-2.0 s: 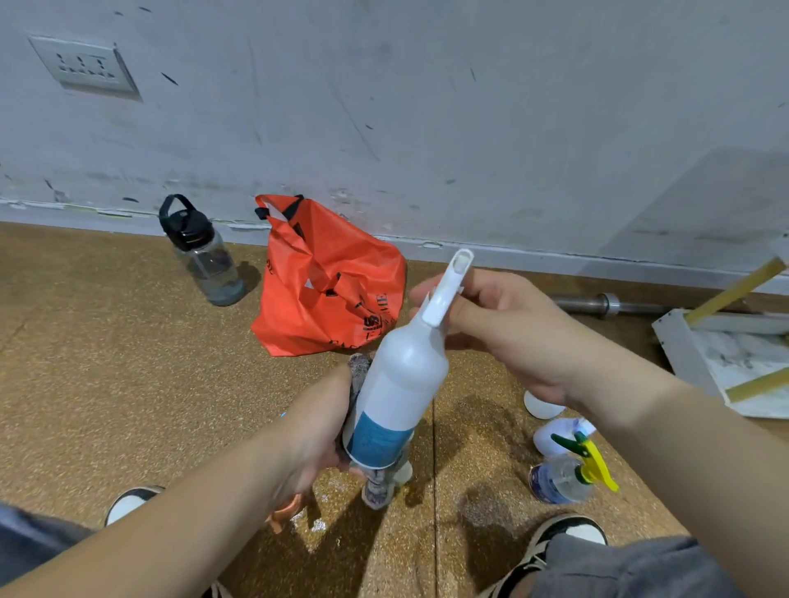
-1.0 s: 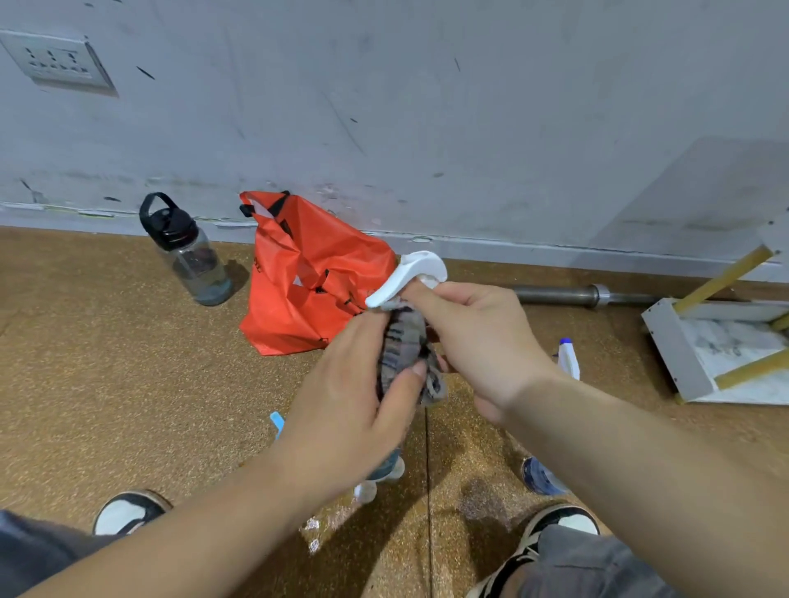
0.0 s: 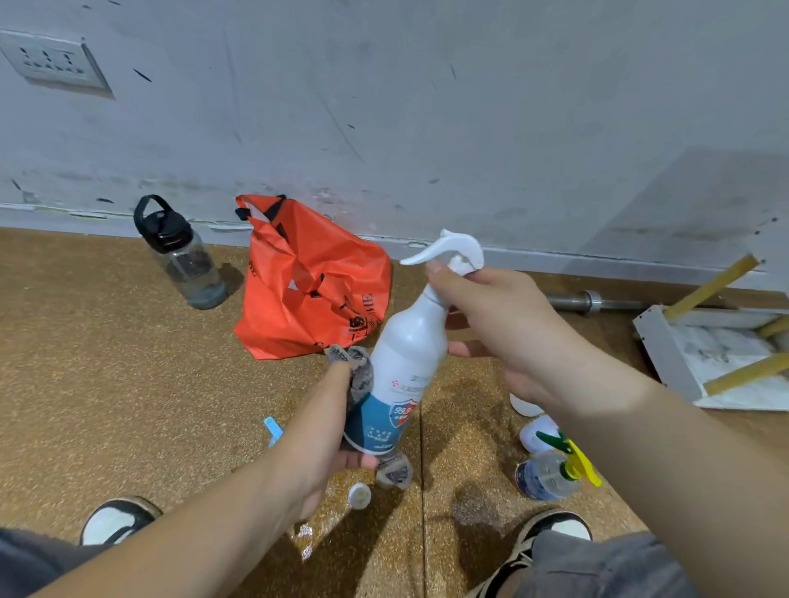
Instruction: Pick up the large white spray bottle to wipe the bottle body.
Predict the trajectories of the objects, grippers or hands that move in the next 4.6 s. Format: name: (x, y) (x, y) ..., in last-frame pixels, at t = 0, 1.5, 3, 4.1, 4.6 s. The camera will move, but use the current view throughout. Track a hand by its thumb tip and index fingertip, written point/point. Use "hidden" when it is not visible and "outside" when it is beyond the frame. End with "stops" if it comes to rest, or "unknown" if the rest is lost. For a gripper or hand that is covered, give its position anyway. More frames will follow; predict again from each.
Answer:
large white spray bottle with teal label: (407, 358) (397, 402) (398, 385) (396, 393) (380, 372)
gray cleaning cloth: (355, 380) (384, 345) (359, 362) (403, 330) (354, 322)
left hand: (356, 360)/(386, 381) (403, 353)/(406, 328) (413, 394)/(395, 344) (384, 316)/(391, 289) (358, 320)/(380, 312)
right hand: (430, 267)/(426, 294) (387, 307)/(420, 332) (401, 298)/(414, 311) (417, 269)/(447, 328) (408, 274)/(430, 324)

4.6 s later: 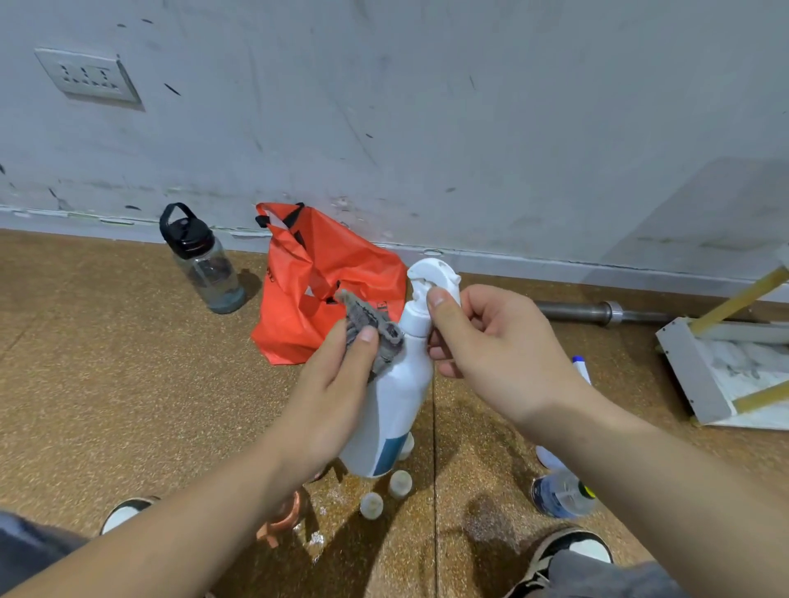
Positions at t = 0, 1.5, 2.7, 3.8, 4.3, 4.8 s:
large white spray bottle with teal label: (397, 382) (421, 349) (380, 365) (415, 420) (414, 394) (395, 412)
gray cleaning cloth: (371, 330) (403, 373) (377, 352) (335, 326) (396, 360) (362, 374)
left hand: (375, 329)/(397, 321) (393, 325)/(417, 335) (370, 319)/(392, 317) (314, 293)/(357, 292) (420, 365)/(420, 344) (391, 347)/(412, 357)
right hand: (427, 285)/(447, 335) (413, 338)/(430, 370) (392, 356)/(403, 312) (418, 314)/(424, 337) (404, 330)/(416, 334) (411, 317)/(410, 339)

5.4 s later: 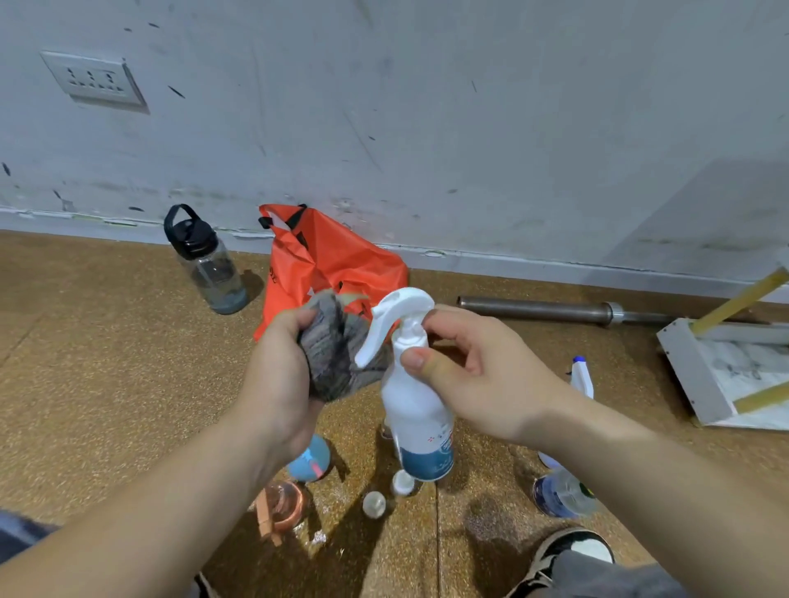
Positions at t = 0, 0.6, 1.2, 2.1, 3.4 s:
large white spray bottle with teal label: (415, 397) (418, 409) (411, 328) (391, 470) (441, 408)
gray cleaning cloth: (337, 345) (351, 333) (399, 382) (381, 397) (381, 418)
left hand: (318, 309)/(358, 304) (336, 300)/(363, 297) (434, 392)/(408, 340) (400, 417)/(431, 399) (407, 408)/(427, 397)
right hand: (405, 348)/(417, 362) (408, 326)/(437, 359) (385, 340)/(422, 342) (422, 322)/(407, 334) (452, 299)/(489, 337)

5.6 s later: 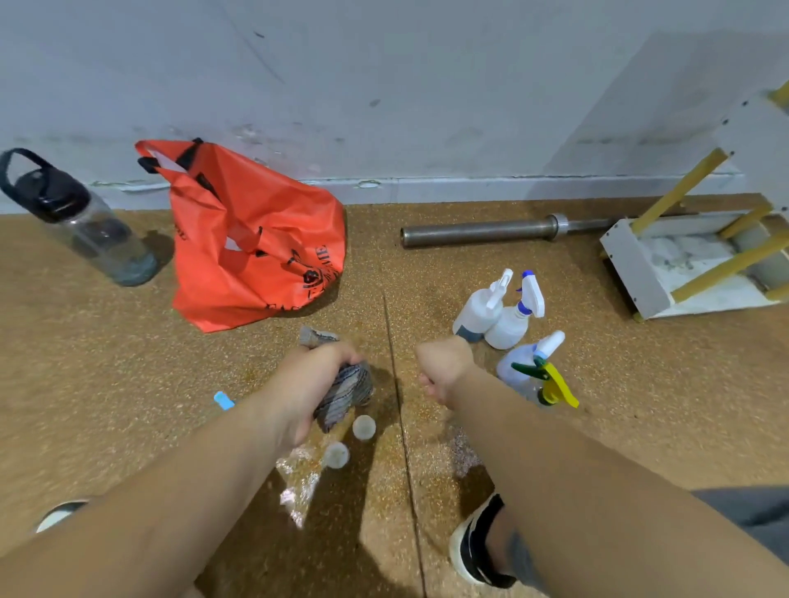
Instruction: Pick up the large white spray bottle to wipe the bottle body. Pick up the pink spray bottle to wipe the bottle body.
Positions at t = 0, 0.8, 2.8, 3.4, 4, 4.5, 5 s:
gray cleaning cloth: (340, 385) (161, 546) (302, 314) (187, 224) (269, 322) (336, 362) (332, 327)
pink translucent spray bottle: (224, 495) (224, 495) hidden (310, 390) (329, 433) (346, 404) (360, 272)
left hand: (364, 361)/(356, 362) (217, 477)/(184, 517) (315, 299)/(345, 306) (159, 107)/(240, 214) (245, 221)/(309, 264) (337, 318)/(342, 263) (362, 360)/(344, 252)
right hand: (423, 359)/(422, 357) (253, 460)/(251, 466) (337, 360)/(317, 368) (307, 374)/(272, 355) (293, 361)/(307, 363) (331, 312)/(329, 307) (324, 304)/(318, 285)

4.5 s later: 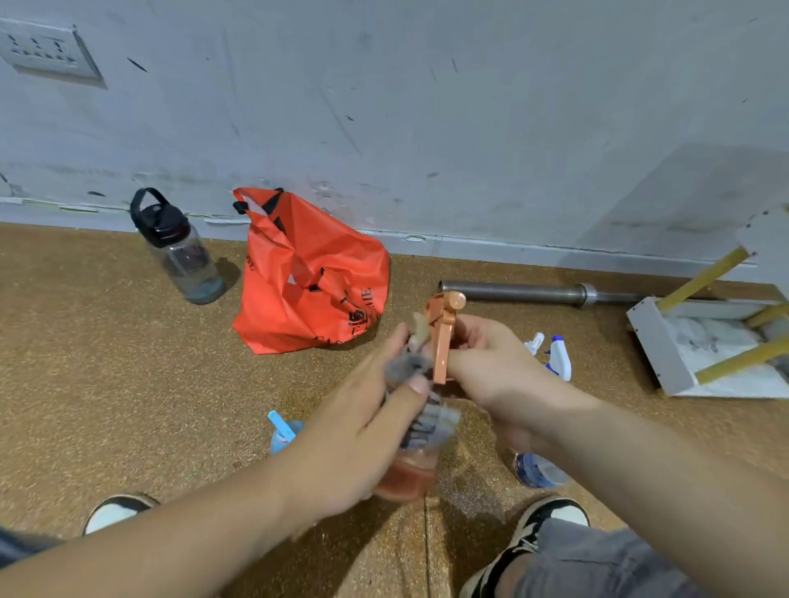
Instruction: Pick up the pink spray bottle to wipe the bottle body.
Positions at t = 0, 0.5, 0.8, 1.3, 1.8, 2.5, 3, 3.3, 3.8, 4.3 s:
gray cleaning cloth: (422, 397) (422, 370) (414, 344) (400, 300) (356, 287) (414, 311) (377, 283) (349, 275) (328, 279) (379, 310)
pink translucent spray bottle: (417, 432) (440, 329) (408, 401) (414, 412) (394, 399) (443, 442) (447, 423) (452, 426) (466, 420) (459, 438)
left hand: (431, 365)/(429, 322) (445, 398)/(434, 315) unknown
right hand: (411, 357)/(408, 352) (408, 349)/(404, 335) (409, 332)/(412, 332) (405, 344)/(416, 330) (400, 326)/(397, 344) (410, 385)/(407, 389) (397, 362)/(407, 372) (409, 364)/(415, 374) (421, 354)/(444, 371) (401, 347)/(432, 373)

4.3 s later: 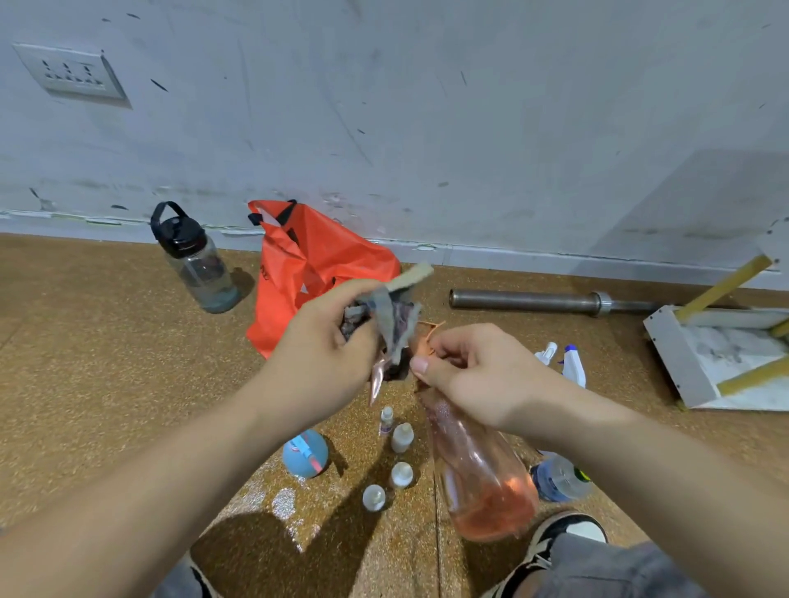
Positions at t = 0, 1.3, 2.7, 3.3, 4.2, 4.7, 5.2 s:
gray cleaning cloth: (388, 321) (372, 373) (422, 347) (345, 347) (455, 360) (411, 349) (436, 358)
pink translucent spray bottle: (469, 450) (461, 392) (426, 405) (433, 392) (441, 393) (406, 406) (439, 337)
left hand: (371, 320)/(397, 307) (375, 351)/(376, 369) (436, 372)/(441, 358) (344, 317)/(359, 336) (453, 378)/(441, 325) (428, 343)/(419, 345) (444, 363)/(437, 329)
right hand: (411, 358)/(442, 383) (446, 306)/(453, 321) (440, 291)/(431, 323) (465, 289)/(442, 312) (465, 291)/(451, 317) (428, 300)/(419, 324) (462, 286)/(443, 309)

